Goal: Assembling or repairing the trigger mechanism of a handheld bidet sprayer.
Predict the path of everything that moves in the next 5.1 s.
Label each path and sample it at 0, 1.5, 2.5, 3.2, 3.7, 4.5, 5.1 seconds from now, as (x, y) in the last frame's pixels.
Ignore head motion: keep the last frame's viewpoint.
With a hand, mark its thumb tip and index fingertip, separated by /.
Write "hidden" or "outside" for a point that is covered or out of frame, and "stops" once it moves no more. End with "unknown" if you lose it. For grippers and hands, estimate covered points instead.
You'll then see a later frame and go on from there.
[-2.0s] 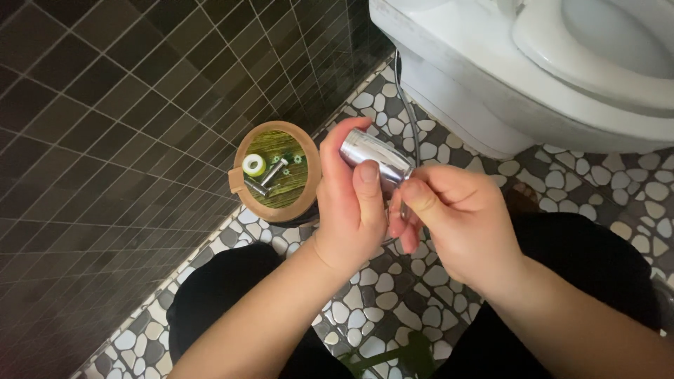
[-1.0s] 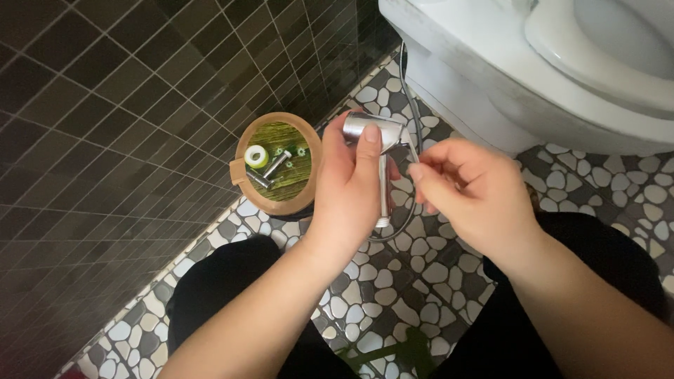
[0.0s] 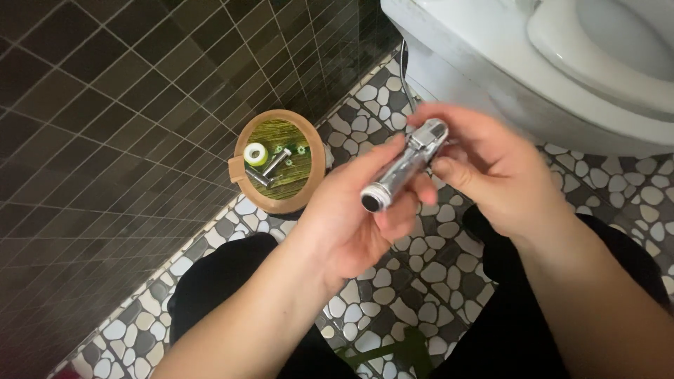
chrome handheld bidet sprayer: (411, 161) (474, 205) (459, 197) (462, 202) (459, 193) (488, 152) (474, 155)
left hand: (393, 140)/(428, 156) (423, 182)/(424, 158) (416, 196)/(411, 158) (419, 196)/(415, 168) (412, 194)/(413, 167) (407, 178)/(414, 144) (411, 176)/(427, 155)
right hand: (436, 170)/(422, 114) (478, 162)/(429, 176) (488, 168)/(450, 142) (494, 172)/(451, 144) (498, 174)/(457, 139) (524, 130)/(500, 114) (506, 129)/(481, 118)

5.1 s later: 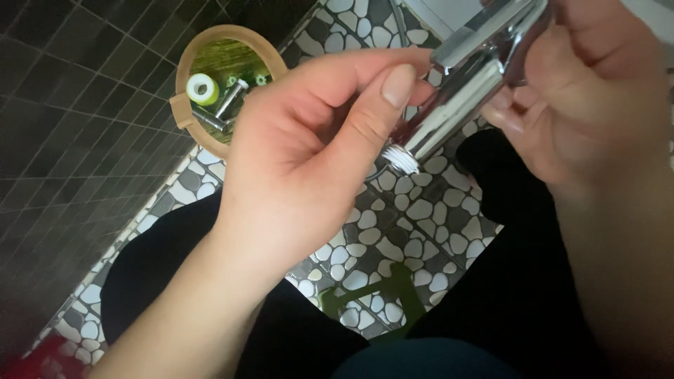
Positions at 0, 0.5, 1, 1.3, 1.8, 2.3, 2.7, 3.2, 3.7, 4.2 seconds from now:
chrome handheld bidet sprayer: (487, 69) (468, 60) (443, 97) (448, 95) (460, 119) (513, 138) (531, 144) (534, 136) (547, 158) (533, 167)
left hand: (401, 99)/(423, 71) (421, 105)/(424, 54) (406, 106)/(413, 61) (401, 91)/(410, 56) (411, 100)/(414, 77) (436, 119)/(428, 78) (448, 135)/(447, 94) (456, 142)/(466, 88) (472, 194)/(488, 128) (472, 176)/(474, 128)
right hand: (530, 32)/(498, 16) (509, 43)/(478, 0) (496, 78)/(450, 38) (495, 84)/(458, 43) (511, 89)/(460, 57) (506, 78)/(460, 129) (501, 79)/(467, 143) (479, 113)/(480, 162) (480, 115)/(487, 166) (504, 98)/(451, 159)

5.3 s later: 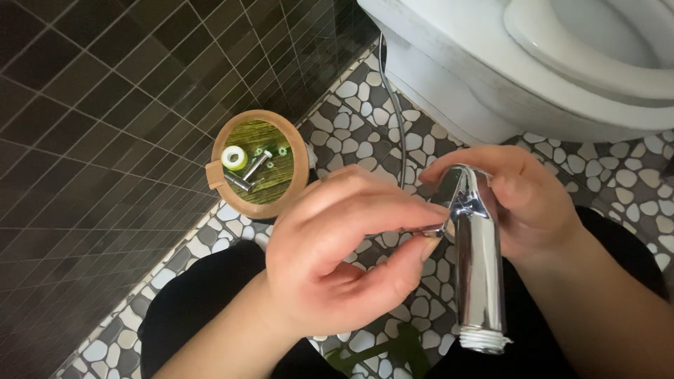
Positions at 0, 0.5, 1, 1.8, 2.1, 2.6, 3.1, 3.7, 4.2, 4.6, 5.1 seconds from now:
chrome handheld bidet sprayer: (474, 230) (465, 219) (438, 192) (438, 181) (432, 164) (419, 149) (404, 158) (397, 155) (373, 177) (386, 162) (394, 167)
left hand: (431, 241)/(434, 212) (420, 226)/(423, 198) (407, 198)/(411, 178) (405, 184)/(453, 186) (409, 180)/(438, 165) (421, 183)/(408, 152) (417, 194)/(399, 162) (419, 188)/(406, 164) (351, 117)/(373, 134) (360, 111)/(369, 126) (361, 109)/(383, 132)
right hand: (502, 182)/(434, 177) (498, 179)/(432, 163) (481, 169)/(440, 139) (472, 164)/(440, 133) (457, 148)/(429, 110) (410, 189)/(441, 102) (412, 205)/(420, 119) (406, 201)/(412, 117) (385, 225)/(384, 125) (417, 109)/(411, 146) (447, 110)/(399, 133)

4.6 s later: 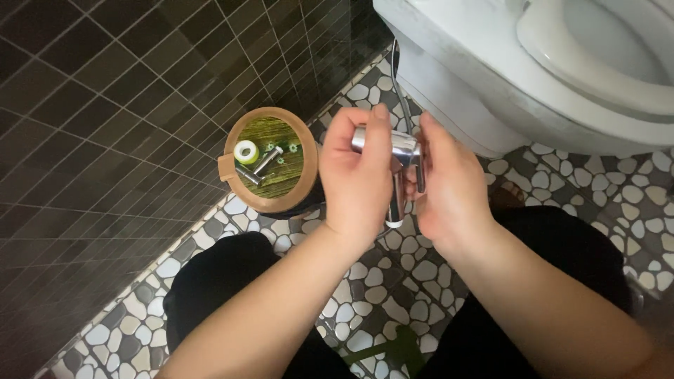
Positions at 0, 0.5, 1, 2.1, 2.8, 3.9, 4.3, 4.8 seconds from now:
chrome handheld bidet sprayer: (397, 163) (405, 167) (355, 171) (363, 170) (364, 167) (362, 159) (363, 148) (364, 147)
left hand: (374, 113)/(382, 127) (376, 111)/(396, 134) (336, 111)/(362, 122) (338, 109)/(355, 132) (334, 109)/(355, 127) (324, 107)/(344, 121) (323, 107)/(342, 123) (328, 115)/(342, 123)
right hand: (429, 114)/(422, 149) (460, 115)/(411, 136) (364, 206)/(357, 119) (382, 202)/(373, 127) (371, 202)/(370, 120) (375, 185)/(364, 159) (373, 174)/(373, 166) (380, 167)/(376, 181)

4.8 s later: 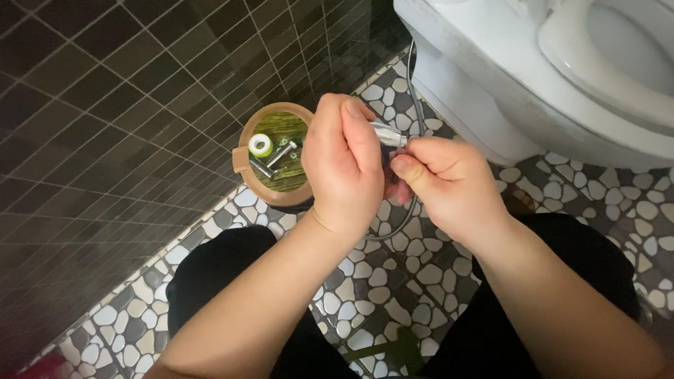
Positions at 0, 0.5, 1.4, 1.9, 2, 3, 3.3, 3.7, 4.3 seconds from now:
chrome handheld bidet sprayer: (386, 144) (384, 142) (373, 148) (379, 152) (380, 152) (381, 157) (383, 159) (385, 165) (382, 169)
left hand: (355, 109)/(368, 119) (342, 102)/(367, 120) (336, 93)/(361, 119) (342, 91)/(372, 118) (342, 91)/(373, 119) (346, 88)/(380, 121) (354, 89)/(385, 120) (366, 94)/(390, 127) (365, 100)/(387, 127)
right hand: (399, 166)/(394, 179) (391, 150)/(393, 177) (398, 162)/(390, 167) (400, 157)/(392, 176) (399, 165)/(390, 185) (393, 186)/(394, 188) (384, 197)/(393, 172) (379, 193)/(412, 132) (372, 205)/(406, 150)

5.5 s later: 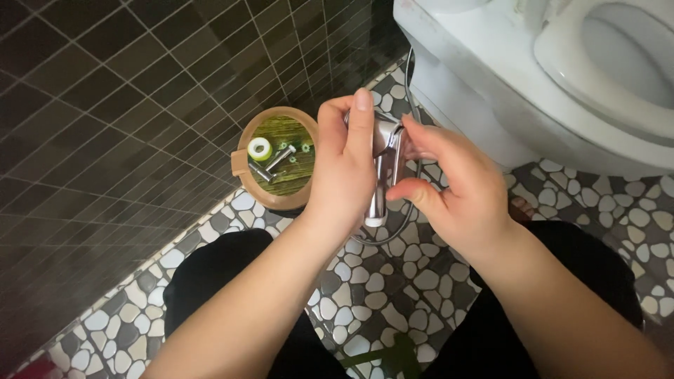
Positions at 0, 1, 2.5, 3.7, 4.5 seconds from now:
chrome handheld bidet sprayer: (383, 158) (425, 161) (491, 177) (500, 176) (502, 166)
left hand: (361, 102)/(368, 109) (417, 131)/(442, 151) (445, 167)/(445, 131) (445, 163)/(456, 133) (438, 159)/(447, 126)
right hand: (385, 194)/(410, 123) (445, 154)/(438, 119) (491, 133)/(443, 142) (491, 137)/(461, 187) (488, 137)/(482, 207)

